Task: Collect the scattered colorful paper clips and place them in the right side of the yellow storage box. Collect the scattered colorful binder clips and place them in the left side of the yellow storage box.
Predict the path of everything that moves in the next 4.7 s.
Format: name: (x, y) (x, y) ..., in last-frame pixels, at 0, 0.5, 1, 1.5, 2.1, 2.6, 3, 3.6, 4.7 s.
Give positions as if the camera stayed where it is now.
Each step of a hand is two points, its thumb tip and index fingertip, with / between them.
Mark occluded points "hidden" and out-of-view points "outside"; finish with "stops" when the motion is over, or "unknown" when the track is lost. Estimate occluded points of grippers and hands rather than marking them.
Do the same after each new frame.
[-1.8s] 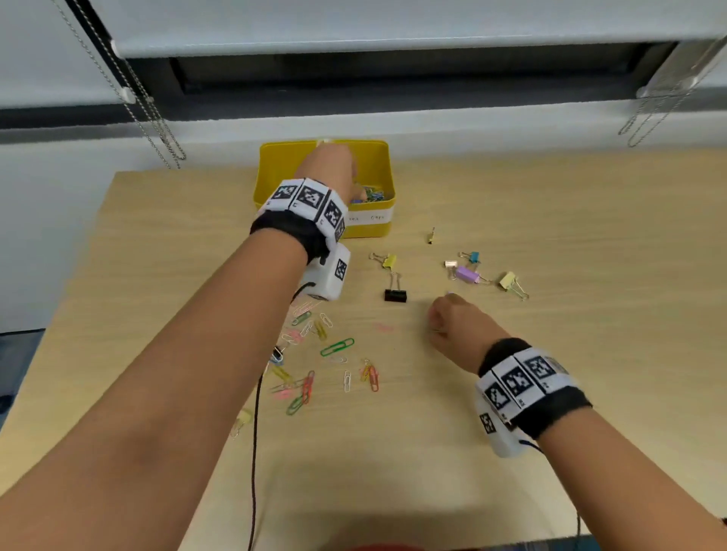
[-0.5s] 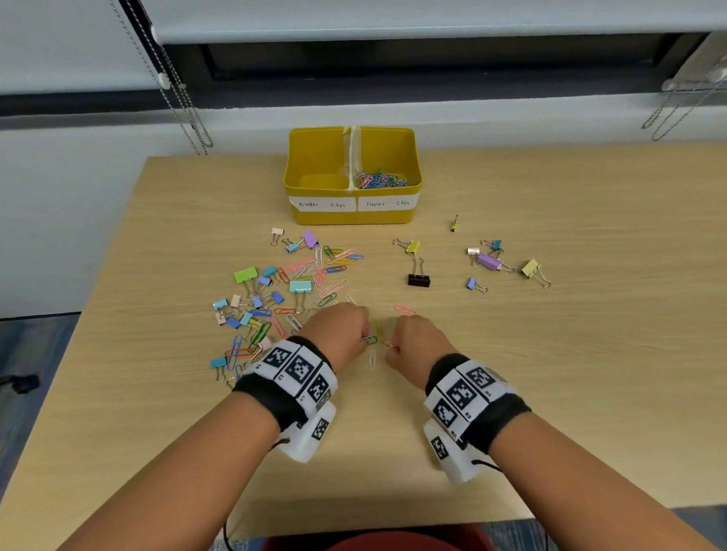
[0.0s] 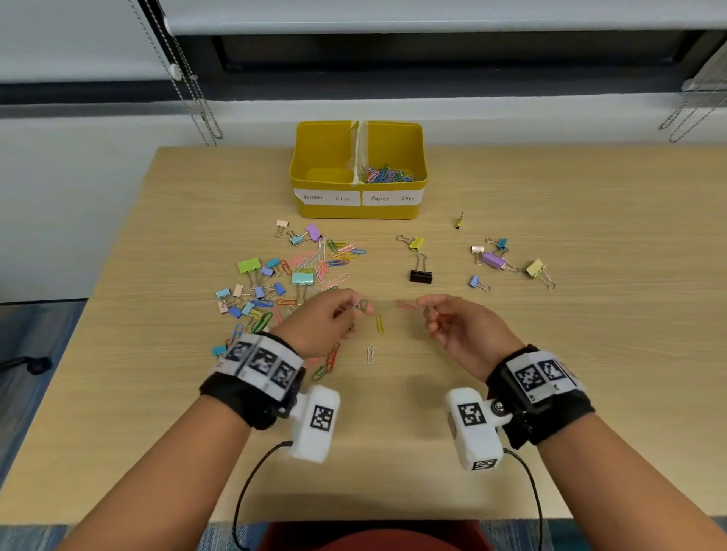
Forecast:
red paper clips: (332, 357) (332, 357) (332, 357) (332, 357) (337, 356) (335, 348) (334, 244) hidden hidden
left hand: (356, 308)/(370, 313) (377, 334)/(358, 342) (368, 336)/(362, 349) (298, 340)/(304, 340) (334, 352)/(328, 346) (332, 353)/(326, 347) (337, 251)/(328, 250) (387, 173)/(382, 162) (306, 286)/(313, 261)
right hand: (435, 307)/(418, 303) (405, 305)/(410, 311) (414, 289)/(422, 312) (378, 322)/(389, 327) (345, 294)/(360, 285) (364, 307)/(375, 306) (389, 142)/(393, 152) (447, 227)/(437, 223) (367, 302)/(339, 273)

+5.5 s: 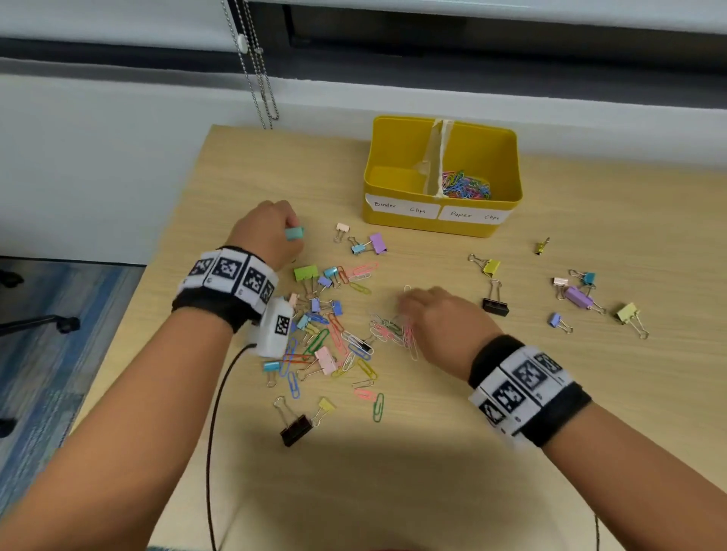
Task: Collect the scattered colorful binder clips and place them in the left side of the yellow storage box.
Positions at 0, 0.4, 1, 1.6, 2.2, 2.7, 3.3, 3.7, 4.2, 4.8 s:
large black binder clip: (296, 431) (296, 431) (296, 431) (296, 431) (296, 431) (296, 431) (296, 431) (296, 431) (296, 431) (265, 412)
lime green binder clip: (306, 273) (306, 273) (313, 263) (323, 251) stops
large pink binder clip: (326, 360) (326, 360) (326, 360) (326, 360) (326, 360) (326, 360) (326, 360) (325, 360) (403, 269) (403, 268)
small pale yellow binder clip: (326, 404) (326, 404) (326, 404) (326, 404) (326, 404) (326, 404) (326, 404) (326, 404) (326, 404) (338, 415)
small turquoise binder clip: (331, 272) (331, 272) (341, 269) (344, 276) stops
left hand: (298, 240)/(296, 228) (301, 245)/(298, 229) (327, 275)/(312, 256) (316, 307)/(317, 293) (295, 275)/(295, 263) (278, 301)/(289, 293) (301, 304)/(309, 282) (281, 363)/(279, 347) (259, 314)/(257, 293) (271, 421)/(274, 402)
right hand: (419, 318)/(392, 300) (414, 287)/(393, 247) (375, 310)/(345, 268) (352, 304)/(342, 291) (390, 271)/(383, 256) (345, 329)/(329, 320) (369, 360)/(358, 355) (324, 367)/(317, 341) (398, 281)/(401, 259) (329, 421)/(327, 402)

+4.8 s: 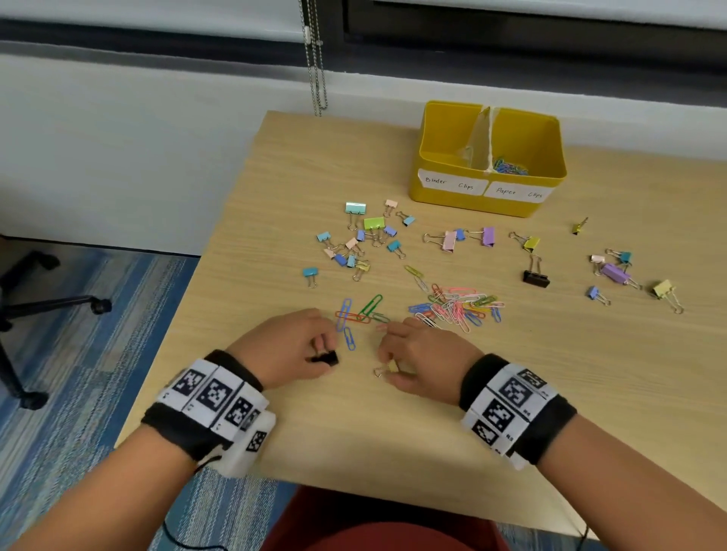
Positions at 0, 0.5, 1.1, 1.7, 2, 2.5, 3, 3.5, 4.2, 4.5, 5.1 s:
large black binder clip: (326, 358) (316, 329) (305, 297) stops
small pale yellow binder clip: (392, 366) (446, 315) (500, 263) stops
bunch of colorful paper clips: (457, 307) (457, 307) (432, 337) (449, 333) (448, 328) (448, 319) (454, 315) (454, 317) (453, 319) (451, 328) (449, 330)
bunch of blue and white paper clips: hidden hidden hidden hidden hidden (425, 315) (437, 306) (528, 164) hidden hidden hidden
left hand: (331, 367)/(333, 351) (321, 311)/(326, 286) (390, 298)/(416, 269) (424, 375)/(394, 306) (431, 345)/(424, 305) (425, 314)/(426, 307) (432, 313)/(437, 303) (518, 173)/(517, 162) (470, 229)/(470, 229) (390, 380)/(377, 347) (440, 312)/(436, 297)
right hand: (385, 368)/(381, 354) (475, 265)/(476, 255) (449, 304)/(430, 277) (451, 386)/(490, 310) (441, 348)/(451, 312) (472, 317)/(465, 318) (549, 148)/(543, 150) (574, 164)/(557, 158) (516, 316)/(508, 290) (455, 359)/(472, 303) (482, 336)/(451, 295)

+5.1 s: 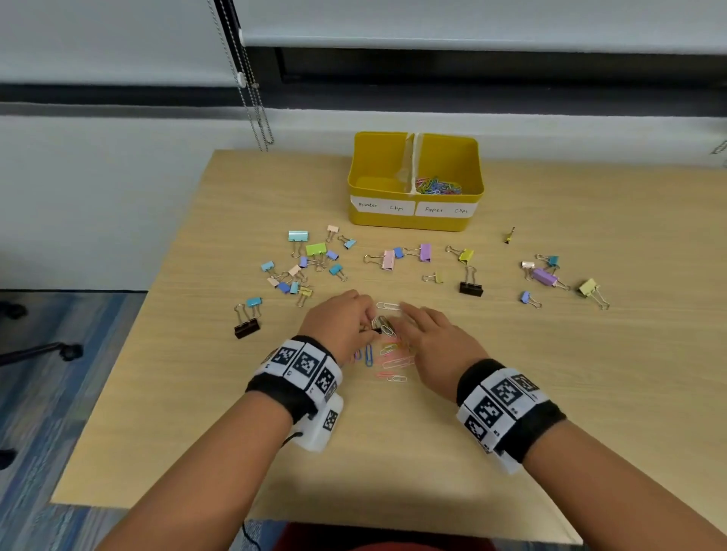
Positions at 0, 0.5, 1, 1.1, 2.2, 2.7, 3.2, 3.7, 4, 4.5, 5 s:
tiny black binder clip: (377, 331) (369, 314) (395, 308) (423, 283) (442, 288) stops
bunch of colorful paper clips: (389, 347) (381, 350) (381, 350) (381, 350) (372, 348) (379, 338) (395, 340) stops
bunch of blue paper clips: hidden hidden (353, 352) (353, 352) (363, 348) (370, 337) (358, 316) (438, 155) hidden hidden hidden
left hand: (379, 330)/(376, 315) (372, 314)/(372, 312) (366, 315)/(365, 313) (356, 322)/(356, 322) (361, 353)/(369, 340) (371, 336)/(372, 327) (368, 323)/(372, 318) (447, 158)/(443, 162) (442, 172)/(443, 167) (377, 363)/(345, 314) (382, 360)/(375, 344)
right hand: (420, 349)/(389, 313) (402, 331)/(382, 308) (402, 310)/(400, 300) (427, 284)/(428, 281) (390, 355)/(385, 341) (402, 345)/(392, 330) (453, 175)/(449, 178) (485, 171)/(472, 167) (462, 280)/(450, 274) (443, 350)/(444, 347) (409, 352)/(421, 340)

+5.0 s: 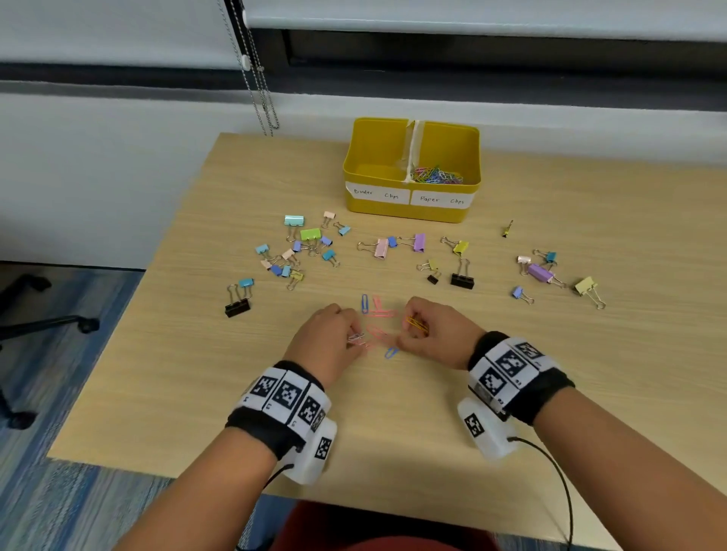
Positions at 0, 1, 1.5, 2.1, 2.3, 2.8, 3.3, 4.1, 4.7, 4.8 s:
large pale yellow binder clip: (584, 285) (584, 285) (584, 285) (584, 285) (584, 285) (584, 285) (584, 285) (556, 297) (537, 306) (540, 299)
bunch of colorful paper clips: (378, 326) (374, 309) (374, 309) hidden hidden hidden hidden hidden hidden hidden
left hand: (366, 346)/(361, 330) (361, 324)/(365, 325) (339, 287)/(354, 292) (351, 304)/(350, 303) (344, 303)/(340, 306) (387, 294)/(379, 299) (460, 165)/(439, 171) (486, 247)/(501, 249) (464, 244)/(470, 253) (467, 275)/(468, 268)
right hand: (392, 339)/(405, 329) (394, 349)/(393, 342) (421, 299)/(415, 311) (377, 301)/(380, 294) (392, 306)/(388, 297) (443, 157)/(444, 156) (501, 243)/(499, 217) (536, 285)/(528, 272) (541, 290)/(543, 280) (547, 282)/(549, 274)

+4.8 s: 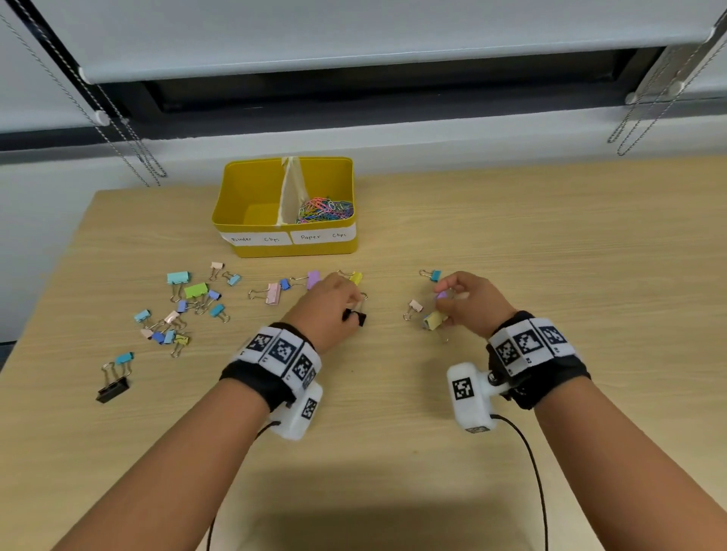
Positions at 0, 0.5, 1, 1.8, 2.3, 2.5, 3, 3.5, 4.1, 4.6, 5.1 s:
large black binder clip: (354, 316) (348, 353) (230, 214) hidden hidden hidden hidden (269, 221) stops
large purple binder clip: (443, 294) (298, 175) (260, 221) stops
large pale yellow binder clip: (434, 320) (293, 202) hidden hidden hidden hidden hidden hidden hidden hidden hidden
large pink binder clip: (273, 293) (273, 293) (273, 293) (273, 293) (273, 293) (273, 293) (273, 293) (273, 293) (268, 298) (247, 293) hidden
small pale yellow binder clip: (326, 303) (326, 303) (326, 303) (326, 303) (326, 303) (326, 303) (326, 303) (319, 342) hidden hidden hidden
bright yellow binder clip: (357, 277) hidden hidden hidden hidden hidden (234, 319) hidden hidden hidden hidden
dark teal binder clip: (435, 275) hidden hidden hidden (414, 321) (413, 306) (253, 196) (246, 206) (238, 217) stops
periwinkle binder clip: (422, 317) (422, 317) (422, 317) (422, 317) (422, 317) (422, 317) (422, 317) (422, 317) (422, 317) (339, 389) (352, 358)
tiny black binder clip: (325, 318) (325, 318) (325, 318) (327, 318) (328, 317) (329, 317) (244, 323) hidden hidden hidden hidden
left hand: (356, 310)/(359, 301) (343, 351)/(340, 334) (231, 215)/(230, 206) (339, 287)/(366, 273) (329, 300)/(321, 291) (333, 313)/(325, 300) (254, 325)/(250, 316) (267, 205)/(260, 193) (272, 303)/(269, 283) (263, 296)/(250, 285) (281, 294)/(274, 287)
right hand: (437, 303)/(435, 296) (287, 175)/(283, 167) (281, 163)/(271, 163) (418, 320)/(403, 310) (403, 328)/(403, 324) (398, 315)/(398, 310) (250, 198)/(237, 194) (312, 348)/(312, 334) (317, 349)/(318, 335) (310, 403)/(324, 374) (334, 343)/(334, 353)

